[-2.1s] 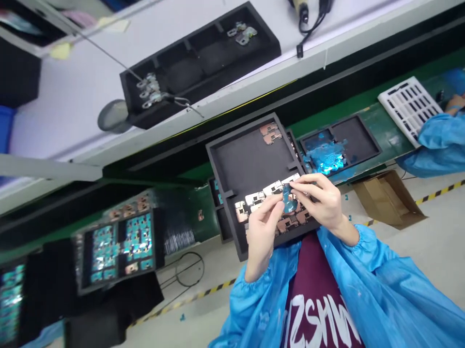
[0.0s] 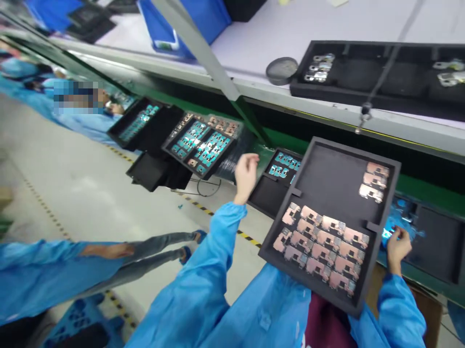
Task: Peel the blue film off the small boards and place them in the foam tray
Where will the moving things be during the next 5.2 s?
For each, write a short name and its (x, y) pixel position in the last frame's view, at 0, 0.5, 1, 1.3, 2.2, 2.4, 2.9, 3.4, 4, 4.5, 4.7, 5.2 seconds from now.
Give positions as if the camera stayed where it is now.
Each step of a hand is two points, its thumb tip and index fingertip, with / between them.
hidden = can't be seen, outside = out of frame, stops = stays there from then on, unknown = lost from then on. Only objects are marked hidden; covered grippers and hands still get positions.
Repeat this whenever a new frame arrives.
small copper-coloured board: (282, 173) (280, 171) (278, 191) (304, 234) (329, 246) (324, 230) (364, 203) (369, 205) stops
small copper-coloured board: hidden hidden hidden hidden hidden hidden hidden hidden (272, 172) (275, 169) (276, 189) (340, 259)
blue film piece: hidden hidden (275, 191) (301, 236) (330, 256) (327, 249) (406, 261) (393, 234) hidden hidden hidden hidden
blue film piece: hidden hidden hidden hidden hidden hidden hidden hidden hidden (275, 169) (276, 189) (336, 252)
left hand: (263, 164)/(269, 164) (285, 172)/(285, 167) (274, 191)/(276, 191) (302, 244)/(303, 245) (332, 250)/(334, 239) (327, 232)/(324, 227) (370, 206)/(369, 206) (369, 202)/(371, 198) (282, 180)/(283, 179) (280, 167)/(275, 173) (275, 196)/(270, 189) (336, 259)/(332, 253)
right hand: (398, 229)/(394, 228) (401, 271)/(403, 271) (340, 242)/(345, 223) (298, 237)/(304, 233) (339, 263)/(332, 257) (343, 285)/(331, 281) (414, 256)/(411, 254) (393, 233)/(397, 234) (397, 256)/(404, 255) (422, 261)/(425, 258) (370, 248)/(372, 231) (344, 258)/(336, 252)

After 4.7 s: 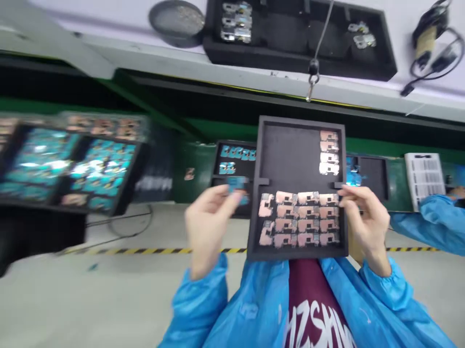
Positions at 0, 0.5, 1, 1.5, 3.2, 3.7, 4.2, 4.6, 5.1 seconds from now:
small copper-coloured board: (237, 188) (325, 222) (332, 224) (336, 226) (309, 134) stops
small copper-coloured board: (251, 207) (251, 207) (251, 207) (251, 207) (251, 207) (251, 204) (236, 199) (308, 207) (315, 204)
blue film piece: (237, 188) (319, 218) (324, 218) (328, 224) hidden hidden hidden hidden hidden
blue film piece: hidden hidden hidden hidden hidden hidden (239, 198) (307, 206) (313, 203)
left hand: (239, 194)/(230, 190) (320, 223)/(315, 220) (325, 216)/(323, 213) (328, 219)/(323, 209) (195, 165)/(201, 154) (253, 202)/(248, 198) (237, 199)/(234, 197) (307, 208)/(305, 206) (314, 202)/(312, 201)
right hand: (341, 202)/(339, 188) (327, 219)/(318, 218) (336, 216)/(328, 210) (336, 217)/(328, 216) (347, 180)/(345, 179) (352, 199)/(355, 200) (298, 216)/(295, 197) (308, 206)/(309, 202) (322, 200)/(314, 193)

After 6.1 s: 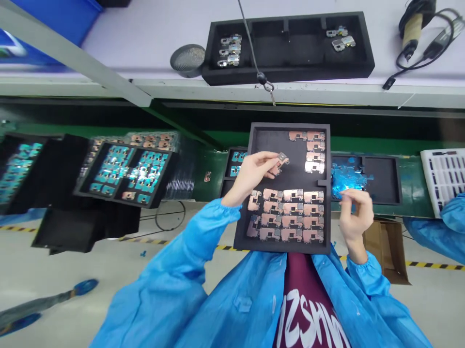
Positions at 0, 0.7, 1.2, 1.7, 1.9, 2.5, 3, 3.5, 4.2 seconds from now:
small copper-coloured board: (280, 162) (298, 146) stops
small copper-coloured board: (238, 171) (238, 171) (238, 171) (237, 167) (237, 165) (247, 197) (276, 197) (285, 194) (278, 192)
blue film piece: (339, 194) (350, 185) hidden hidden hidden hidden hidden hidden hidden
blue film piece: hidden hidden hidden hidden hidden (237, 199) (272, 200) (282, 197) (280, 204)
left hand: (282, 160)/(282, 158) (295, 149)/(304, 149) (222, 173)/(227, 168) (241, 164)/(240, 163) (241, 161)/(238, 161) (233, 189)/(233, 185) (270, 199)/(270, 191) (281, 199)/(281, 193) (274, 198)/(277, 187)
right hand: (346, 197)/(346, 195) (350, 185)/(349, 186) unknown

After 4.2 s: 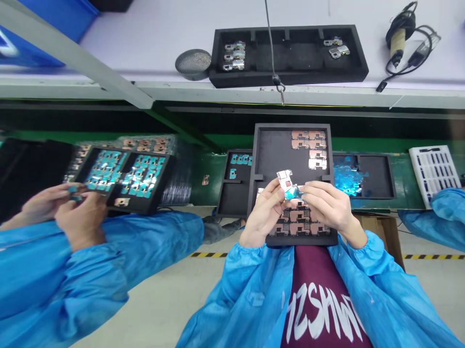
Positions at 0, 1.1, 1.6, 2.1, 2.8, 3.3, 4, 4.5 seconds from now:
small copper-coloured board: (288, 185) (298, 154) stops
small copper-coloured board: (232, 174) (232, 174) (232, 174) (224, 165) (291, 186) (294, 188) (287, 184) (299, 167)
blue film piece: (293, 193) (347, 183) hidden hidden hidden hidden hidden hidden
blue film piece: hidden hidden hidden hidden (289, 186) (294, 188) (292, 193) (358, 185)
left hand: (288, 188)/(287, 180) (297, 150)/(299, 150) (227, 173)/(228, 172) (225, 163)/(224, 163) (287, 189)/(287, 191) (295, 186)/(296, 186) (285, 182)/(285, 180) (297, 165)/(298, 165)
right hand: (306, 200)/(299, 199) (349, 183)/(348, 184) (348, 189)/(350, 187) (355, 191)/(358, 189) (289, 185)/(291, 187) (303, 185)/(296, 178) (305, 202)/(298, 202) (360, 182)/(359, 183)

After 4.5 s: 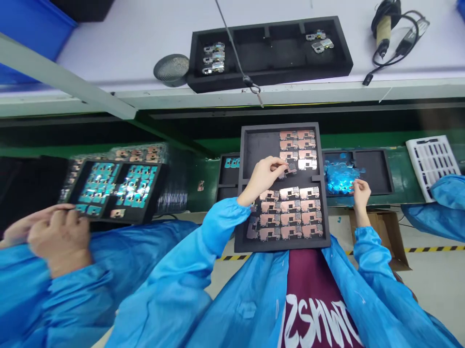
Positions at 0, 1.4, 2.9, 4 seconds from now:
small copper-coloured board: (255, 175) (255, 175) (269, 193) (271, 189)
blue film piece: hidden hidden (260, 193) (272, 198)
left hand: (285, 167)/(287, 167) (244, 173)/(244, 173) (260, 193)/(265, 194) (268, 190)/(271, 186)
right hand: (355, 179)/(354, 180) (349, 200)/(350, 200) (259, 191)/(267, 188) (284, 203)/(275, 204)

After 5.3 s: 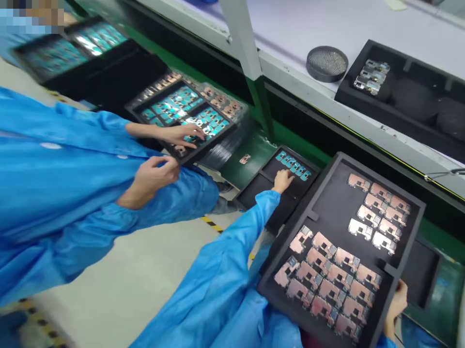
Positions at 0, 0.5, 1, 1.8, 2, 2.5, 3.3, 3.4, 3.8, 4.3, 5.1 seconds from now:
small copper-coloured board: (305, 175) (305, 175) (303, 170) (361, 274) (373, 276) (365, 255) (349, 196) (350, 195) stops
small copper-coloured board: (299, 171) (299, 171) (299, 171) (299, 171) (299, 171) (299, 171) (299, 171) (299, 171) (299, 171) (299, 171) (334, 249)
blue film piece: hidden hidden hidden (367, 281) (380, 283) (370, 277) (381, 257) (380, 254) hidden hidden hidden
left hand: (292, 175)/(291, 173) (306, 179)/(305, 174) (307, 174)/(306, 171) (376, 279)/(365, 276) (386, 287)/(378, 275) (369, 258)/(358, 242) (353, 201)/(356, 197) (352, 203)/(355, 202) (339, 175)/(342, 174) (304, 174)/(302, 170) (337, 267)/(330, 246)

